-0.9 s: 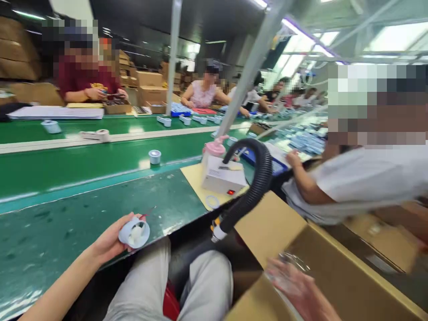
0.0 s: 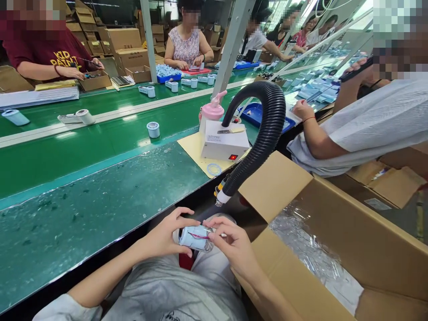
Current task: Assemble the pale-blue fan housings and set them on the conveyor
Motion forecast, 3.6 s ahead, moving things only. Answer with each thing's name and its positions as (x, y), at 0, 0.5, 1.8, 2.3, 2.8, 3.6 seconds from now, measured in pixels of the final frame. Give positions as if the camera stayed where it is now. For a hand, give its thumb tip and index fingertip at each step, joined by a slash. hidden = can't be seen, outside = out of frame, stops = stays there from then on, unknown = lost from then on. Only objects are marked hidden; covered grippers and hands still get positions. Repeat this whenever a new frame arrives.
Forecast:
pale-blue fan housing: (195, 237) (195, 238) (197, 250) stops
clear plastic sleeve: (211, 241) (211, 242) (214, 254) (215, 258) (213, 258) (212, 255)
left hand: (195, 261)/(201, 226) (195, 260)/(197, 221) (193, 277)/(203, 230) (191, 280)/(204, 234) (191, 277)/(203, 240) (190, 273)/(199, 226)
right hand: (206, 230)/(212, 244) (203, 260)/(200, 237) (212, 241)/(207, 240) (209, 230)/(205, 248) (204, 227)/(192, 268) (207, 266)/(197, 242)

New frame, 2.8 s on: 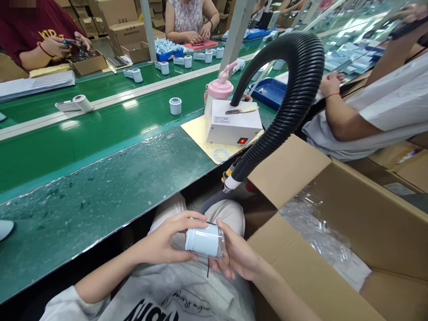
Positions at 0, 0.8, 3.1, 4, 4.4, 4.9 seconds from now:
pale-blue fan housing: (203, 240) (204, 239) (184, 97) stops
pale-blue fan housing: (4, 229) (4, 229) (134, 202) (181, 234) (189, 218) (194, 224)
clear plastic sleeve: hidden hidden hidden (202, 214) (209, 220) (211, 226)
left hand: (198, 262)/(210, 227) (197, 259)/(206, 213) (152, 189)/(159, 190) (192, 216)/(193, 225) (200, 235)/(199, 207) (199, 242)/(201, 209)
right hand: (210, 213)/(199, 252) (214, 252)/(204, 229) (212, 235)/(200, 217) (205, 221)/(191, 205) (203, 222)/(206, 230) (207, 239)/(202, 224)

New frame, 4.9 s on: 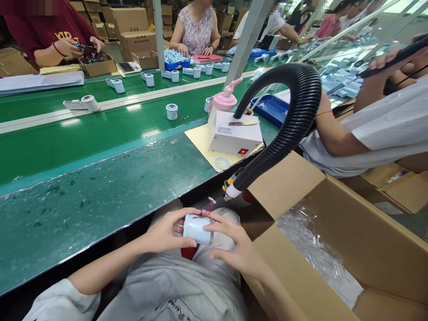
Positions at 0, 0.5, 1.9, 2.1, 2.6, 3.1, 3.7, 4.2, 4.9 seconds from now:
pale-blue fan housing: (197, 229) (199, 234) (200, 243) (200, 242) (221, 214) (218, 209) (216, 243) (213, 244) (213, 253)
clear plastic sleeve: (211, 233) (214, 239) (217, 246) (217, 248) (231, 225) (228, 218) (228, 252) (229, 249) hidden
left hand: (199, 247)/(202, 215) (197, 257)/(202, 216) (193, 268)/(207, 225) (194, 269)/(207, 224) (219, 220)/(224, 197) (216, 216)/(219, 195) (205, 265)/(223, 230) (207, 264)/(216, 226) (202, 279)/(218, 228)
right hand: (207, 245)/(203, 230) (208, 251)/(207, 232) (214, 234)/(209, 233) (214, 229)/(209, 235) (234, 210)/(223, 214) (231, 204)/(220, 208) (229, 225)/(216, 239) (234, 266)/(217, 229) (216, 276)/(215, 241)

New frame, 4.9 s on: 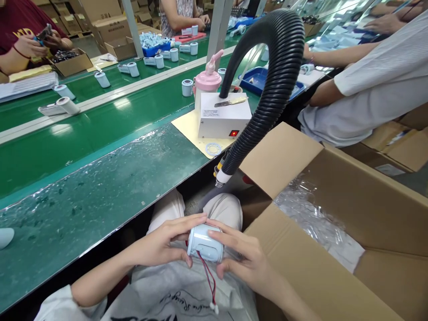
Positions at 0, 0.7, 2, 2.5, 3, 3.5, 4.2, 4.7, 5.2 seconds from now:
pale-blue fan housing: (205, 243) (207, 244) (143, 113) stops
pale-blue fan housing: (5, 237) (5, 237) hidden (4, 240) (149, 199) (194, 218) (196, 223) (198, 232) (198, 236)
clear plastic sleeve: hidden hidden hidden hidden (245, 219) (215, 221) (213, 225) (218, 233) (220, 237)
left hand: (197, 270)/(209, 217) (194, 277)/(211, 229) (91, 159)/(88, 154) (0, 226)/outside (151, 183)/(163, 190) (201, 219)/(202, 211) (200, 240)/(203, 206) (197, 260)/(208, 212) (197, 262)/(208, 217)
right hand: (212, 265)/(207, 231) (221, 252)/(210, 231) unknown

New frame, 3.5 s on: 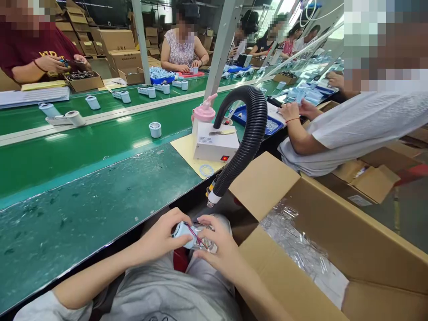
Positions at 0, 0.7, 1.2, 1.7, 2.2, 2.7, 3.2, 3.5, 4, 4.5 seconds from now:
pale-blue fan housing: (187, 235) (189, 239) (190, 248) (191, 252) (191, 253) (194, 250) (214, 216) (210, 214) (200, 242) (197, 248)
clear plastic sleeve: (206, 241) (204, 243) (208, 252) (210, 254) (210, 257) (212, 257) (216, 227) (213, 224) (215, 249) (213, 256)
left hand: (192, 237)/(194, 229) (191, 258)/(196, 224) (186, 279)/(200, 230) (186, 281)/(200, 234) (187, 283)/(201, 236) (188, 277)/(200, 229) (207, 221)/(212, 203) (202, 224)/(207, 201) (186, 265)/(196, 227) (184, 275)/(194, 231)
right hand: (196, 247)/(197, 245) (197, 257)/(192, 241) (200, 269)/(200, 242) (204, 264)/(200, 240) (208, 249)/(202, 242) (208, 236)/(201, 243) (218, 211)/(210, 215) (215, 210)/(207, 213) (217, 239)/(208, 236) (216, 242)/(205, 242)

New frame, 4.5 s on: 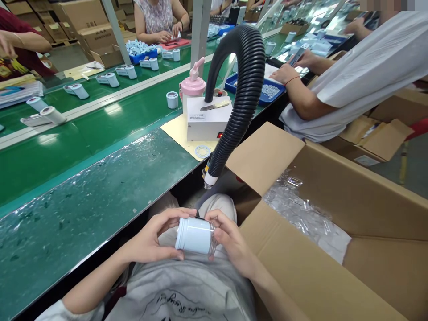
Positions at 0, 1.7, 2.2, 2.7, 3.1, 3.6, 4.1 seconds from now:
pale-blue fan housing: (194, 235) hidden hidden (180, 230) (188, 237) (180, 230) (186, 233)
clear plastic sleeve: hidden hidden (281, 179) (328, 195) (214, 226) (199, 228) (200, 234)
right hand: (213, 227)/(204, 227) (348, 213)/(345, 217) (276, 161)/(276, 161) (353, 175)/(315, 184) (216, 238)/(201, 221) (191, 234)/(195, 241) (195, 251)/(190, 234)

